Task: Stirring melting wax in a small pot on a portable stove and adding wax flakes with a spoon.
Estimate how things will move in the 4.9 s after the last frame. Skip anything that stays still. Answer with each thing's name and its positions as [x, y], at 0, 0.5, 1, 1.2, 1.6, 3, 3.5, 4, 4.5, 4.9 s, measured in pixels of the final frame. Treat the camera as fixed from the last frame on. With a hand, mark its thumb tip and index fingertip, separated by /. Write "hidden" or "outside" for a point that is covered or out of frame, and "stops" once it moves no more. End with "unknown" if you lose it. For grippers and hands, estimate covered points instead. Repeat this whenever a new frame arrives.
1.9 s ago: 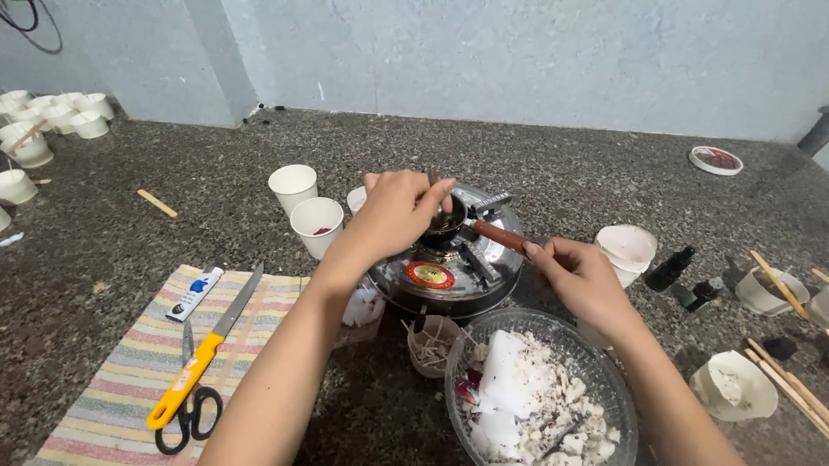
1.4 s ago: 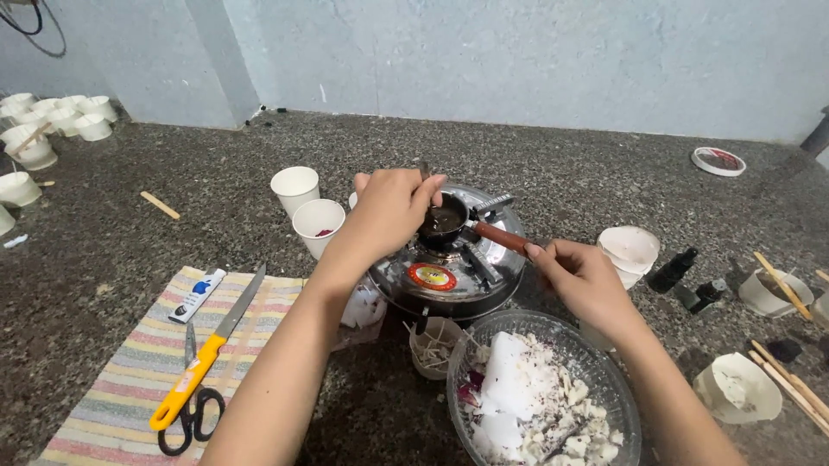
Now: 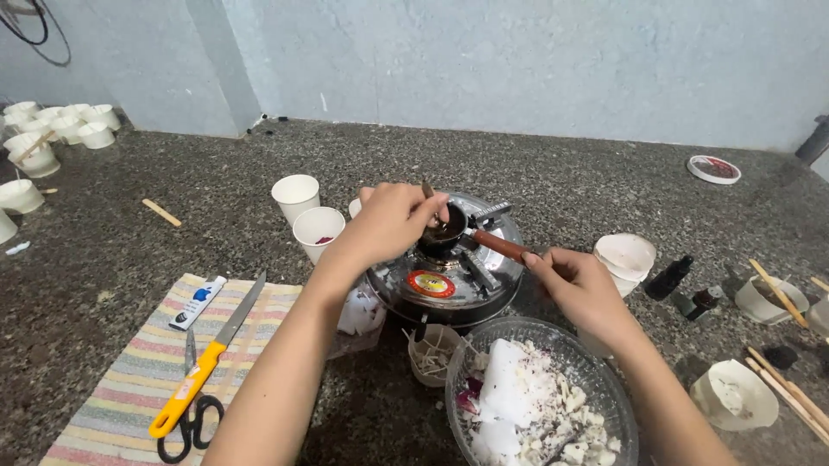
small metal spoon: [433, 206] [427, 209] [407, 192] [407, 208] [415, 193] [433, 208] [441, 213] hidden hidden hidden
left hand: [443, 199]/[438, 228] [437, 197]/[437, 224] [400, 167]/[407, 183] [394, 180]/[404, 199] [381, 165]/[396, 176] [434, 184]/[437, 203] [449, 191]/[444, 211] [442, 184]/[435, 207] [439, 183]/[434, 208] [443, 189]/[440, 213]

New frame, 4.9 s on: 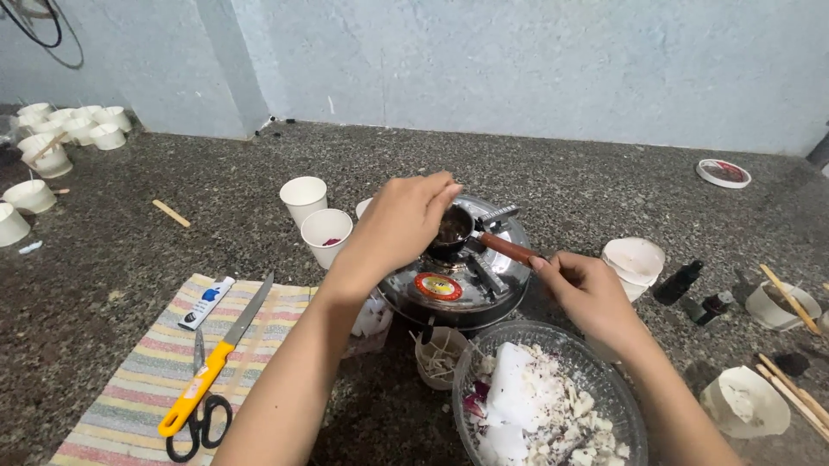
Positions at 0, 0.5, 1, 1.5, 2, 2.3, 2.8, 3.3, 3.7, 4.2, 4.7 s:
left hand: [451, 191]/[447, 216] [463, 196]/[461, 220] [461, 196]/[457, 216] [458, 199]/[455, 216] [459, 194]/[454, 218] [464, 195]/[459, 216] [459, 191]/[453, 216] [464, 196]/[464, 219] [462, 190]/[462, 217] [460, 193]/[455, 220] [451, 183]/[448, 214]

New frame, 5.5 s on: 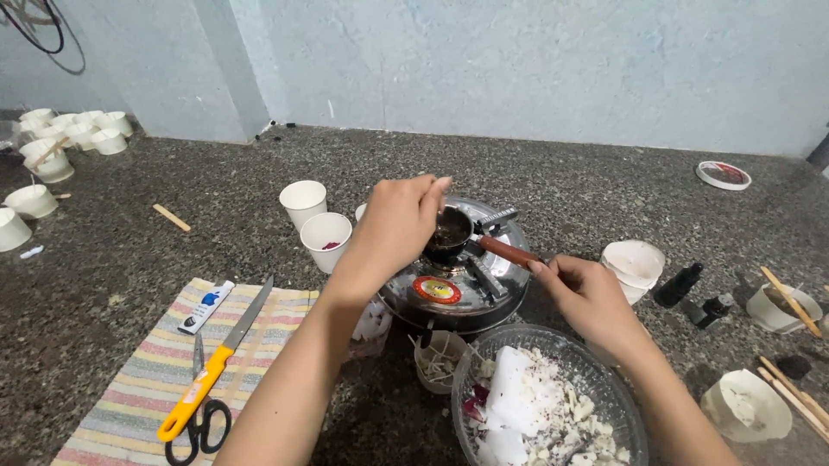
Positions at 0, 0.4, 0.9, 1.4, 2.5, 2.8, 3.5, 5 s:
small metal spoon: [438, 217] [425, 210] [410, 230] [415, 212] [442, 211] [442, 214] [442, 213] [435, 214]
left hand: [444, 183]/[440, 215] [423, 177]/[426, 210] [395, 224]/[402, 214] [386, 211]/[395, 206] [442, 184]/[447, 201] [443, 188]/[448, 205] [444, 192]/[450, 205] [436, 188]/[440, 207]
right hand: [537, 269]/[550, 301] [539, 269]/[551, 302] [539, 268]/[545, 293] [527, 280]/[557, 291] [546, 285]/[553, 255] [544, 278]/[548, 257] stops

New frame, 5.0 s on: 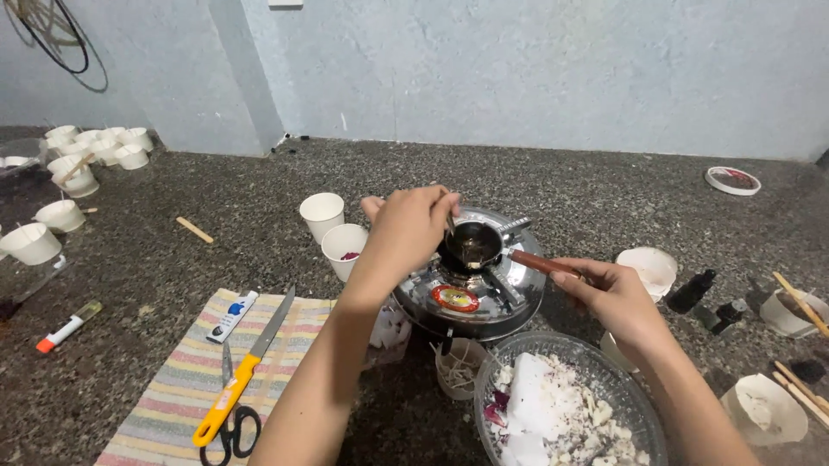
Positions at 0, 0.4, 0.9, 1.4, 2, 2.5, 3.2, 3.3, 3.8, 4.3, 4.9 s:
small metal pot with wooden handle: [481, 249] [481, 248] [485, 249] [484, 242] [510, 224] [513, 224] [493, 234] [492, 235] [490, 232] [495, 231] [497, 230]
small metal spoon: [451, 225] [459, 221] [473, 235] [462, 223] [474, 203] [470, 203] [459, 212] [467, 213] [448, 210] [462, 221] [459, 178]
left hand: [451, 201]/[456, 218] [457, 203]/[463, 217] [474, 215]/[478, 229] [461, 204]/[467, 213] [472, 187]/[484, 193] [453, 185]/[467, 188] [451, 184]/[460, 204] [461, 191]/[473, 213] [433, 178]/[447, 199] [416, 199]/[438, 206] [406, 159]/[434, 172]
right hand: [561, 284]/[562, 267] [558, 288]/[561, 271] [548, 294]/[551, 280] [551, 271]/[550, 261] [586, 261]/[578, 249] [591, 262]/[581, 249] [573, 270]/[569, 251] [573, 271]/[566, 252] [570, 269]/[570, 251] [574, 262]/[575, 247] [575, 261]/[576, 244]

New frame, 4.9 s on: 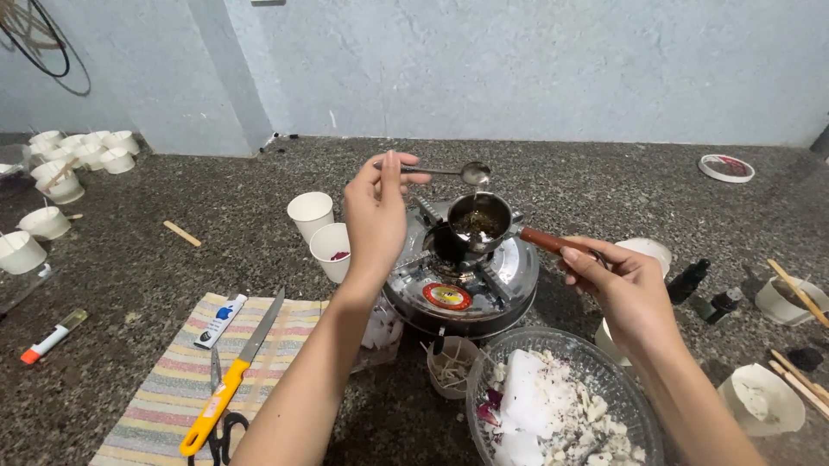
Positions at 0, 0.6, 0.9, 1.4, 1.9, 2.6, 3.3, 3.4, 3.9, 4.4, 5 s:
small metal pot with wooden handle: [487, 224] [491, 228] [490, 226] [479, 232] [470, 244] [464, 243] [457, 238] stops
small metal spoon: [444, 172] [444, 220] [439, 205] [442, 199] [456, 223] [443, 218] [434, 222] [433, 217] [449, 222] [449, 221] [434, 218]
left hand: [389, 155]/[419, 167] [417, 196]/[437, 213] [401, 184]/[427, 193] [413, 172]/[436, 189] [451, 196]/[458, 220] [443, 196]/[450, 216] [433, 195]/[439, 210] [433, 192]/[437, 214] [445, 197]/[453, 217] [446, 196]/[452, 217] [435, 191]/[440, 216]
right hand: [566, 253]/[567, 237] [567, 254]/[570, 238] [570, 252]/[574, 237] [554, 258]/[555, 245] [544, 261]/[537, 249] [545, 275]/[548, 260] [538, 281]/[541, 256] [534, 278]/[538, 253] [545, 268]/[547, 246] [552, 259]/[549, 238] [553, 259]/[555, 245]

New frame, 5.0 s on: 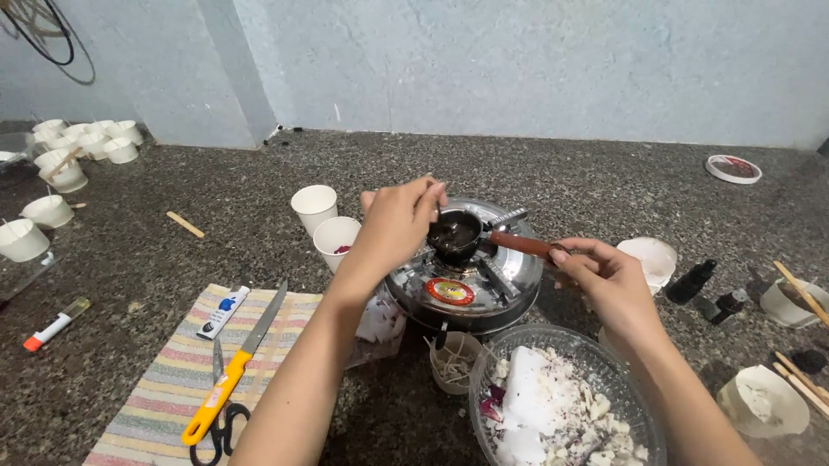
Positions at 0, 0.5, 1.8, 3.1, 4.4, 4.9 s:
small metal spoon: [439, 212] [450, 217] [452, 223] [440, 220] [449, 222] [457, 227]
left hand: [441, 186]/[445, 211] [451, 190]/[457, 217] [455, 195]/[458, 221] [444, 193]/[448, 219] [452, 208]/[459, 229] [461, 207]/[461, 234]

